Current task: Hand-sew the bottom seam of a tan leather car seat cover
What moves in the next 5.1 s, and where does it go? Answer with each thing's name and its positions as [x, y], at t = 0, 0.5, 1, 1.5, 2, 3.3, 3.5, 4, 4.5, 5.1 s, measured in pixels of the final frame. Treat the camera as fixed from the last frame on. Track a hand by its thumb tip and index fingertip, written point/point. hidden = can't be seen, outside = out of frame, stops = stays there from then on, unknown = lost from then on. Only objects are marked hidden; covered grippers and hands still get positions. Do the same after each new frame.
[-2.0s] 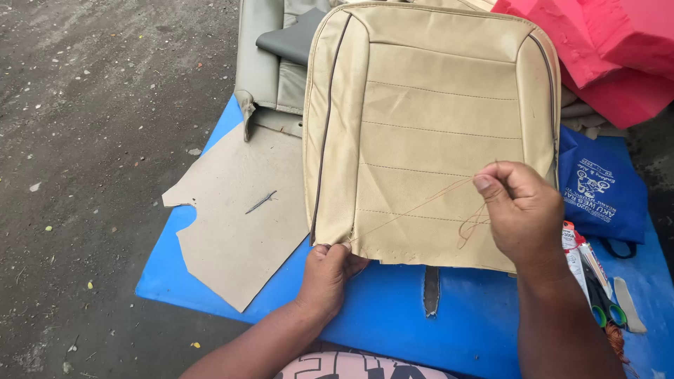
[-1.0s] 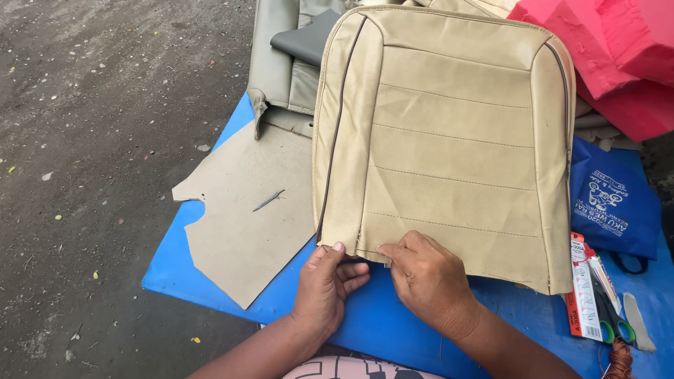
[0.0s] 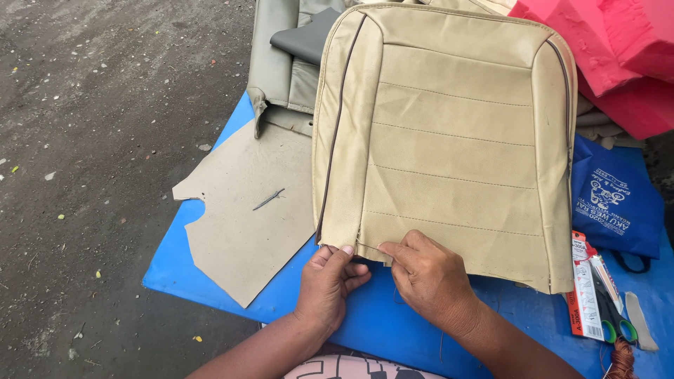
sewing needle with orange thread: [371, 247] [372, 250] [368, 248] [364, 245] [358, 244] [286, 239] [340, 212] [667, 192] [353, 249] [471, 215]
left hand: [350, 246]/[346, 256] [349, 246]/[348, 253] [350, 245]/[348, 253] [337, 245]/[341, 250] [340, 240]/[344, 248] [334, 238]/[351, 250] [347, 243]/[347, 249] [351, 249]/[354, 244] [353, 254]/[356, 254] [349, 250]/[347, 252]
right hand: [401, 254]/[380, 247] [401, 255]/[380, 247] [397, 255]/[377, 247] [388, 251]/[368, 245] [379, 245]/[365, 243] [294, 235]/[304, 236] [340, 203]/[338, 216] outside [363, 245]/[364, 253] [465, 220]/[466, 210]

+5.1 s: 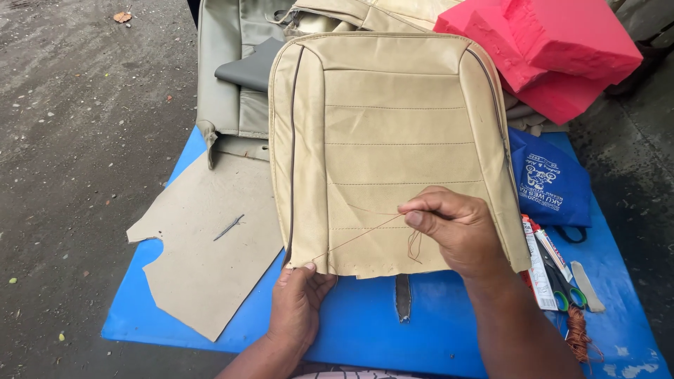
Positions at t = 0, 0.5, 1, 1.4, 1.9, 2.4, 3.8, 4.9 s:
tan leather seat cover: [394, 155] [392, 154] [389, 165] [382, 168] [379, 163] [375, 149] stops
sewing needle with orange thread: [403, 213] [487, 291] [487, 291] [487, 291] [532, 263] [581, 233] [538, 264] [531, 265]
left hand: [312, 265]/[310, 266] [320, 256]/[315, 249] [283, 234]/[288, 206] [326, 262]/[342, 263] [460, 289]/[469, 296] [463, 276]/[465, 288] [487, 285]/[484, 300] [467, 274]/[476, 291]
right hand: [404, 219]/[403, 209] [489, 239]/[493, 211] [493, 247]/[502, 230] [467, 263]/[483, 243] [462, 250]/[476, 225] [556, 265]/[534, 229] [514, 277]/[502, 265] [506, 276]/[495, 268]

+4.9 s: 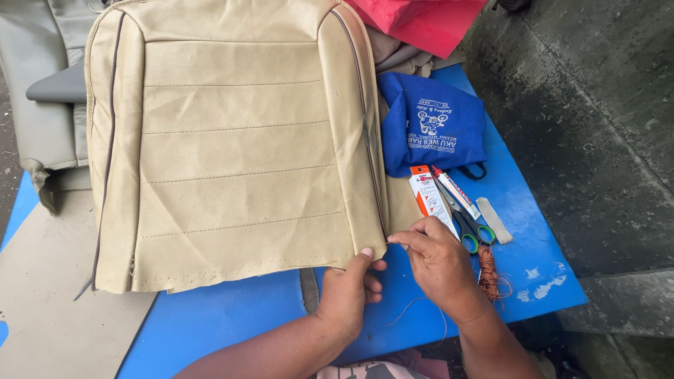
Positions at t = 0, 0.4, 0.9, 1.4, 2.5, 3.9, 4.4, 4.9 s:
sewing needle with orange thread: [388, 241] [384, 242] [380, 246] [368, 248] [394, 241] [482, 374] [407, 276] [380, 271]
right hand: [405, 241]/[392, 237] [401, 237]/[387, 239] [388, 242]/[381, 239] [380, 246]/[371, 236] [407, 250]/[404, 236] outside [416, 299]/[418, 268] [391, 273]/[392, 273]

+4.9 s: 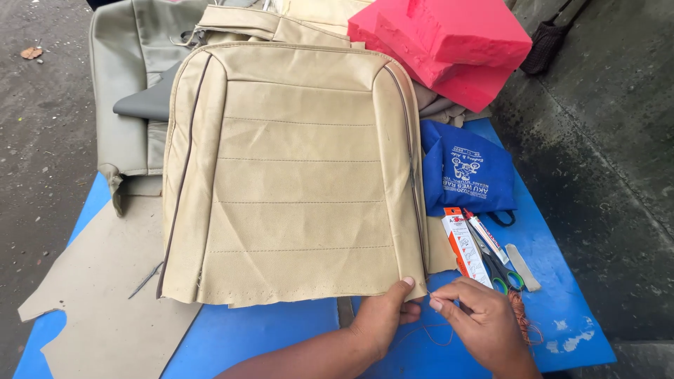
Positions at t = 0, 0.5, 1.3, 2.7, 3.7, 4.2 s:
sewing needle with orange thread: [428, 297] [448, 307] [430, 282] [427, 282] [421, 282] [418, 284]
left hand: [409, 280]/[418, 288] [415, 281]/[421, 289] [414, 292]/[423, 304] [410, 290]/[423, 306] [403, 290]/[418, 304] [401, 288]/[417, 304]
right hand: [432, 301]/[433, 301] [456, 316]/[462, 303] [450, 285]/[437, 277] [452, 282]/[437, 277] [435, 282]/[423, 279] [424, 285]/[420, 278]

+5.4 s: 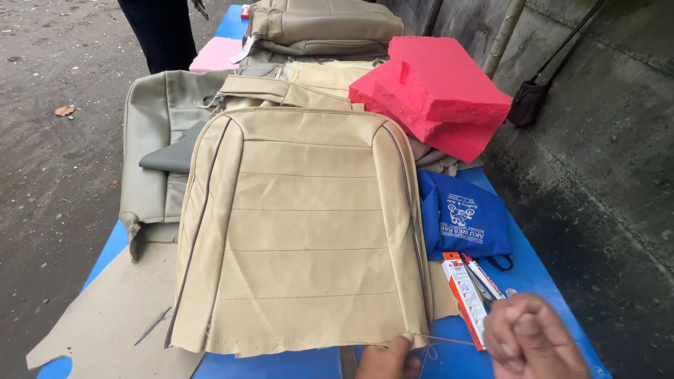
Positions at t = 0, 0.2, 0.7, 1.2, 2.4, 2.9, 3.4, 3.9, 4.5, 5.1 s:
tan leather seat cover: [305, 230] [303, 215] [300, 214] stops
sewing needle with orange thread: [479, 339] [600, 359] [417, 329] [416, 321] [544, 362] [416, 333] [418, 331] [414, 327] stops
left hand: [409, 335]/[419, 351] [409, 329]/[418, 343] [409, 332]/[415, 328] [421, 336]/[418, 329] [412, 338]/[418, 338] [401, 338]/[412, 343] [403, 337]/[412, 347] [398, 338]/[410, 347] [383, 333]/[401, 347] [389, 330]/[400, 343]
right hand: [516, 323]/[501, 328] [629, 328]/[617, 331] [420, 338]/[423, 323] [416, 333]/[417, 325] [557, 375]/[560, 364] [442, 338]/[427, 329] [447, 335]/[427, 328] [433, 327]/[418, 323] [421, 329]/[414, 324] [423, 326]/[419, 323]

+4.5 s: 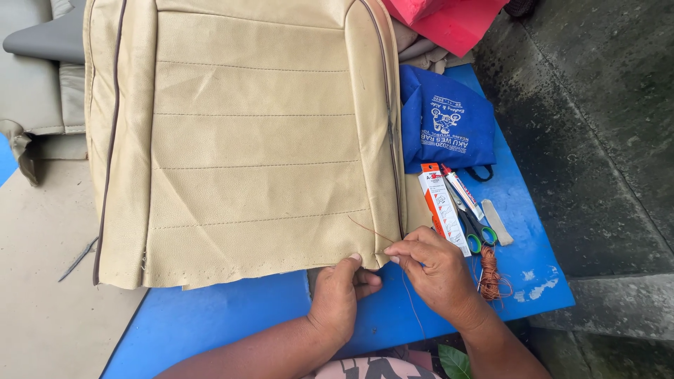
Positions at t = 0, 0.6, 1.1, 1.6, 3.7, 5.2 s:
tan leather seat cover: [246, 130] [248, 129] [246, 133] [250, 130] [256, 140] [253, 142]
sewing needle with orange thread: [382, 254] [384, 251] [383, 255] [349, 248] [635, 272] [388, 262]
left hand: [354, 257]/[372, 270] [360, 254]/[371, 267] [359, 254]/[370, 264] [364, 253]/[373, 264] [368, 256]/[373, 254] [384, 268]/[380, 280]
right hand: [394, 253]/[386, 249] [396, 250]/[392, 248] [394, 256]/[395, 254] [371, 252]/[370, 239] [644, 234]/[640, 229] [417, 263]/[402, 260]

